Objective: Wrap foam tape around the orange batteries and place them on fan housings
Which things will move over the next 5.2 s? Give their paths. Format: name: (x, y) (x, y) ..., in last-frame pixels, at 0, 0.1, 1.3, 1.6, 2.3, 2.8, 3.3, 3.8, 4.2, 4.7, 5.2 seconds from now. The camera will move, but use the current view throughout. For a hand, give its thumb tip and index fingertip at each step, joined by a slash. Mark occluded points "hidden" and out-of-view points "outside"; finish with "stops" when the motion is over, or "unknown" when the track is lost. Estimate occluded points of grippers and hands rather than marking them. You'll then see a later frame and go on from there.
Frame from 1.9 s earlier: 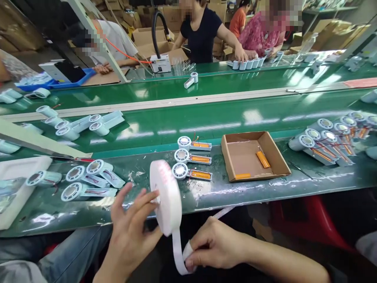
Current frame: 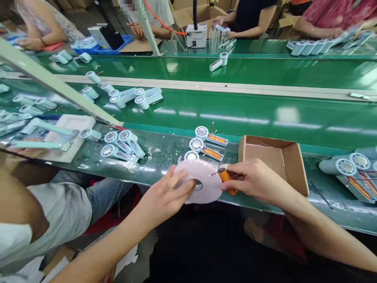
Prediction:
white foam tape roll: (199, 182) (188, 186) (157, 180) (157, 180) (157, 180) (157, 180) (157, 180) (157, 180) (163, 176) (158, 172) (193, 174)
orange battery: (228, 182) (218, 179) (191, 130) (179, 135) (172, 142) (199, 133) (224, 124) (248, 116) stops
orange battery: (248, 181) (248, 181) (248, 181) (248, 181) (248, 181) (248, 181) (248, 181) (248, 181) (248, 181) (249, 172) (249, 163)
blue fan housing with battery: (209, 136) (209, 136) (209, 136) (209, 136) (209, 136) (209, 136) (224, 106) (239, 112) stops
blue fan housing with battery: (204, 149) (204, 149) (204, 149) (204, 149) (204, 149) (201, 156) (208, 115) (226, 112) stops
blue fan housing with battery: (192, 157) (192, 157) (192, 157) (192, 157) (192, 157) (201, 169) (203, 122) (206, 107) (221, 115) stops
light blue fan housing: (131, 142) (131, 142) (170, 140) (176, 144) (172, 138) (234, 109) (244, 108) stops
left hand: (180, 189)/(194, 187) (174, 196)/(187, 191) (162, 141)/(166, 144) (170, 147)/(170, 145) (171, 140)/(172, 138) (195, 169)/(204, 158) (197, 121)/(207, 121) (201, 127)/(208, 124) (153, 195)/(162, 183) (161, 190)/(159, 181) (184, 189)/(195, 179)
right hand: (222, 185)/(231, 187) (209, 182)/(212, 179) (183, 134)/(188, 123) (173, 137)/(174, 130) (174, 147)/(178, 144) (225, 109)/(231, 110) (222, 110)/(227, 111) (245, 114)/(252, 117) (220, 197)/(218, 187) (228, 198)/(226, 191) (256, 170)/(254, 169)

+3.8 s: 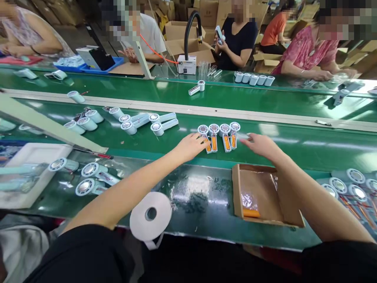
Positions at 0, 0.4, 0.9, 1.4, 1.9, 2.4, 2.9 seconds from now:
white foam tape roll: (151, 215) (157, 213) (153, 213) (192, 209) (192, 219) (191, 238) (170, 213)
orange battery: (251, 213) (251, 213) (251, 204) (250, 194) (223, 224) (299, 203) (294, 175)
blue fan housing with battery: (205, 138) (220, 147) stops
light blue fan housing: (164, 126) (164, 126) (164, 126) (164, 126) (164, 126) (164, 126) (181, 129)
left hand: (199, 155)/(206, 151) (145, 239)/(155, 223) (156, 237)/(155, 228) (183, 231)/(195, 218) (178, 240)/(195, 234) (180, 261)/(189, 239) (185, 137)/(186, 135)
right hand: (241, 143)/(247, 144) (226, 245)/(222, 228) (234, 244)/(231, 232) (257, 202)/(255, 200) (223, 235)/(229, 239) (297, 204)/(287, 189) (289, 173)/(301, 160)

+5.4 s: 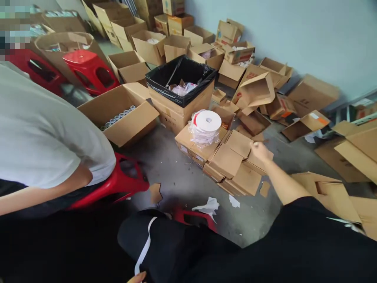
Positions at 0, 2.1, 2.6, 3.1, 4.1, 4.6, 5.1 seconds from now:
cardboard box of batteries: (254, 154) outside hidden outside hidden hidden hidden
brown cardboard lid: hidden outside hidden hidden hidden (150, 119) hidden
right hand: (249, 140)/(251, 141) outside unknown

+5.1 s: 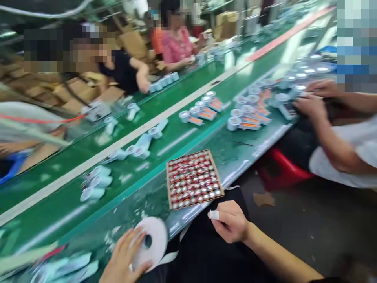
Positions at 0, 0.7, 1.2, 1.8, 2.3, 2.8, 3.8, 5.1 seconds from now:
white foam tape roll: (148, 243) (126, 223) (146, 221) (155, 218) (161, 221) (159, 217) hidden (112, 235)
orange battery: hidden hidden (138, 238) (163, 213) (173, 202) (145, 215) (231, 139) hidden
light blue fan housing: (158, 129) (158, 129) (158, 129) (158, 129) (158, 129) (158, 129) (174, 115) (191, 118)
light blue fan housing: (143, 148) (143, 148) (143, 148) (143, 148) (143, 148) (143, 148) hidden (161, 130)
light blue fan housing: (136, 146) (136, 146) (136, 146) (136, 146) (136, 146) (136, 146) (136, 146) (155, 135)
left hand: (144, 257)/(144, 238) (133, 238)/(125, 229) (136, 242)/(140, 228) (142, 236)/(153, 223) (144, 241)/(158, 227) (146, 236)/(156, 225) (182, 120)/(179, 118) (173, 133)/(168, 127)
right hand: (213, 220)/(210, 220) (165, 265)/(170, 261) (169, 207)/(161, 210) (172, 180)/(172, 179) (187, 199)/(191, 188) (164, 215)/(165, 200) (240, 150)/(249, 141) (196, 121)/(198, 121)

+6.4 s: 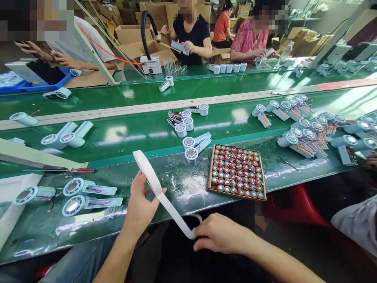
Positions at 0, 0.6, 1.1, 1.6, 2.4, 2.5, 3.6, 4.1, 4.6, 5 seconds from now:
white foam tape roll: (147, 173) (185, 180) (190, 186) (212, 191) (172, 191) (170, 194) (170, 194) (170, 194) (170, 194) (159, 194)
light blue fan housing: (197, 149) (197, 149) (197, 149) (197, 149) (197, 149) (197, 149) (241, 124) (242, 132) (247, 125) (257, 111)
orange battery: hidden hidden hidden (247, 196) (322, 166) (303, 158) (251, 119) (244, 132) (250, 127) (260, 116)
left hand: (161, 188)/(154, 175) (178, 197)/(187, 182) (178, 200)/(190, 187) (185, 196)/(207, 195) (173, 188)/(177, 174) (190, 169)/(189, 157) (238, 124)/(235, 122) (241, 123)/(240, 122) (229, 146)/(228, 142) (155, 216)/(166, 198)
right hand: (194, 248)/(196, 242) (219, 191)/(215, 188) (221, 188)/(218, 187) (238, 181)/(236, 177) (326, 164)/(334, 155) (306, 162)/(311, 153) (249, 122)/(246, 118) (241, 133)/(239, 132) unknown

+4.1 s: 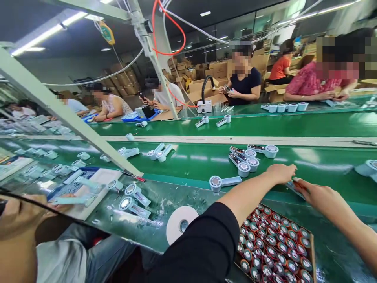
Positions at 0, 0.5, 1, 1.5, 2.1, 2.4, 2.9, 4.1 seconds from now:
white foam tape roll: (182, 226) (182, 226) (181, 222) (190, 202) (213, 220) (216, 220) (222, 212) (188, 211)
light blue fan housing: (295, 186) (296, 184) (299, 180) stops
orange battery: (299, 187) (302, 187) (307, 186) stops
orange battery: hidden hidden hidden hidden (252, 243) (252, 247) (263, 229) (360, 274)
left hand: (295, 174)/(294, 171) (262, 203)/(263, 197) (173, 241)/(185, 228) (198, 219)/(196, 201) (197, 231)/(209, 228) (198, 229)/(214, 230) (207, 227)/(224, 227) (299, 249)/(301, 236)

